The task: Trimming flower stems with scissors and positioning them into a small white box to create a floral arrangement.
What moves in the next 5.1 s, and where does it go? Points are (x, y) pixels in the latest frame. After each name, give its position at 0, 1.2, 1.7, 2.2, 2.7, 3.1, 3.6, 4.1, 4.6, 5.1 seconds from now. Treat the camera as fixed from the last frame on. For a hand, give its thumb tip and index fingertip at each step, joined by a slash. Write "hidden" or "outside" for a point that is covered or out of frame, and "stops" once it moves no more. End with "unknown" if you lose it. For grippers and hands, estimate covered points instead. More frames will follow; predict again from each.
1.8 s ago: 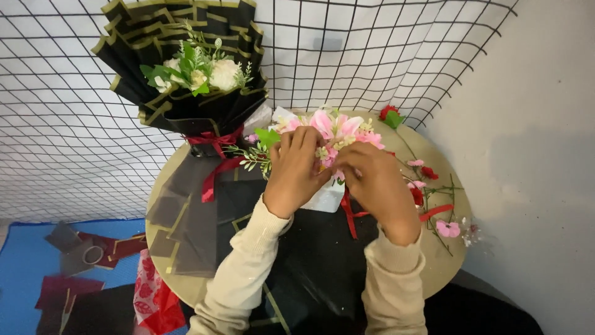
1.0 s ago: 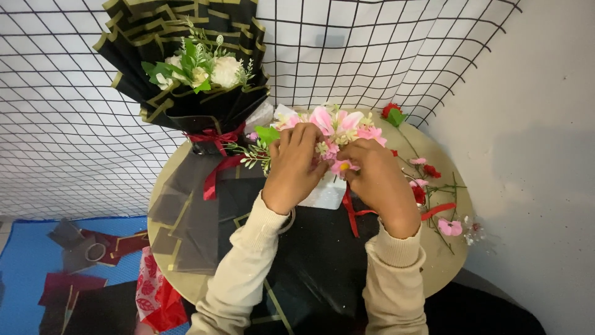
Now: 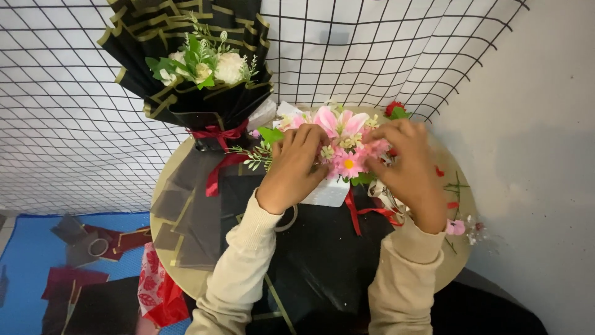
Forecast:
left hand: (324, 169)/(326, 150) (322, 172)/(321, 150) (322, 173)/(322, 152) (322, 171)/(321, 150) (322, 171)/(320, 149) (319, 178)/(319, 155) (320, 181)/(324, 152) (323, 173)/(324, 118) (271, 139)/(265, 125) (286, 122)/(297, 106)
right hand: (368, 160)/(365, 144) (370, 173)/(359, 163) (376, 163)/(359, 162) (360, 171)/(357, 164) (373, 171)/(370, 139) (394, 149)/(388, 142) (387, 152)/(378, 140) (358, 149)/(355, 122) (370, 148)/(359, 137) (377, 148)/(364, 138)

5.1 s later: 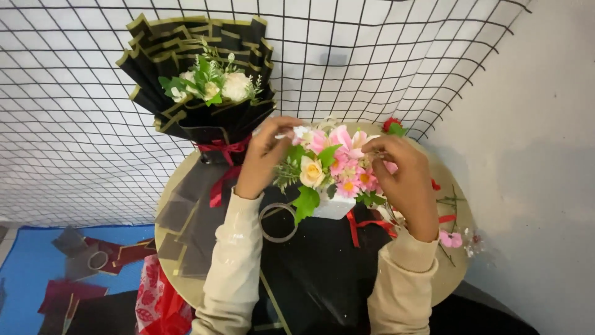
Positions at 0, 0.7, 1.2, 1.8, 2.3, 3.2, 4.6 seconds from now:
pink flower arrangement in white box: (333, 169) (330, 174) (328, 171) (327, 171) (326, 168) (326, 184) (328, 185)
left hand: (289, 136)/(300, 121) (294, 147)/(308, 141) (284, 131)/(293, 144) (265, 135)/(296, 137) (303, 178)/(302, 147) (323, 180)/(329, 160) (328, 175)/(336, 169)
right hand: (374, 161)/(362, 151) (368, 167)/(356, 157) (367, 164)/(357, 159) (366, 154)/(358, 137) (358, 161)/(352, 138) (340, 180)/(334, 167) (351, 173)/(341, 164)

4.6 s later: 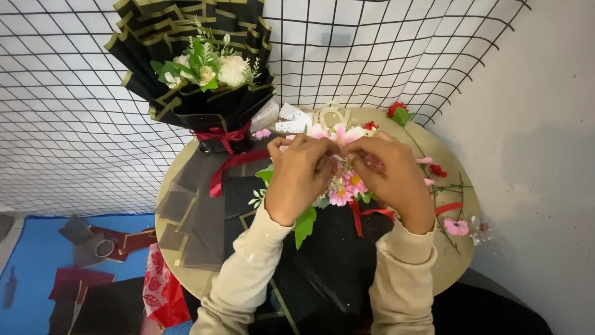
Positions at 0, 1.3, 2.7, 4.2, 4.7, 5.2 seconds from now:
right hand: (353, 162)/(342, 153) (348, 170)/(345, 157) (358, 170)/(356, 160) (357, 167)/(349, 149) (355, 152)/(349, 140) (365, 155)/(352, 141)

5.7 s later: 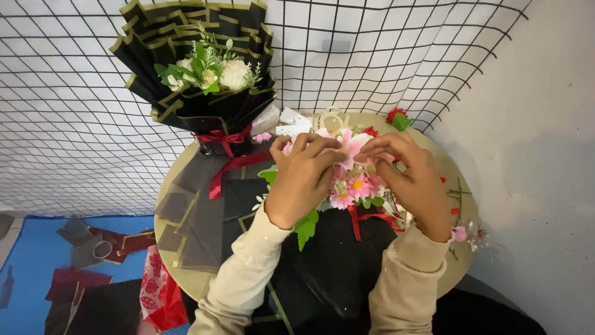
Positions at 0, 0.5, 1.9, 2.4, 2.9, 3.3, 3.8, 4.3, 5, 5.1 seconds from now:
pink flower arrangement in white box: (332, 176) (331, 162) stops
left hand: (332, 166)/(343, 163) (279, 138)/(299, 126) (298, 149)/(301, 142) (311, 160)/(312, 148) (311, 161)/(316, 153) (334, 192)/(345, 182) (338, 173)/(344, 165) stops
right hand: (379, 164)/(361, 151) (356, 163)/(354, 149) (355, 154)/(353, 147) (359, 152)/(355, 149) (360, 155)/(360, 154) (362, 176)/(359, 172) (368, 176)/(361, 169) (383, 170)/(382, 162) (378, 158)/(376, 148) (377, 158)/(376, 149)

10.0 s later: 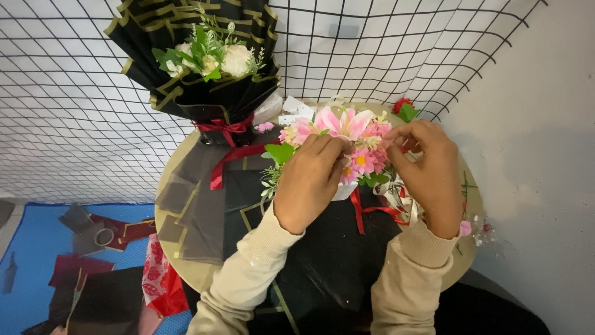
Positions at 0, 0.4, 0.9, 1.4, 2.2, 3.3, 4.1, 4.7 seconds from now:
left hand: (342, 160)/(348, 153) (341, 161)/(349, 153) (342, 162)/(348, 155) (342, 162)/(349, 153) (342, 161)/(348, 154) (341, 162)/(346, 151) (327, 155)/(343, 149) (336, 166)/(341, 144)
right hand: (385, 146)/(387, 141) (381, 145)/(379, 136) (384, 145)/(381, 138) (384, 147)/(382, 140) (380, 147)/(383, 140) (385, 153)/(387, 149) (373, 169)/(375, 161) (388, 145)/(382, 120)

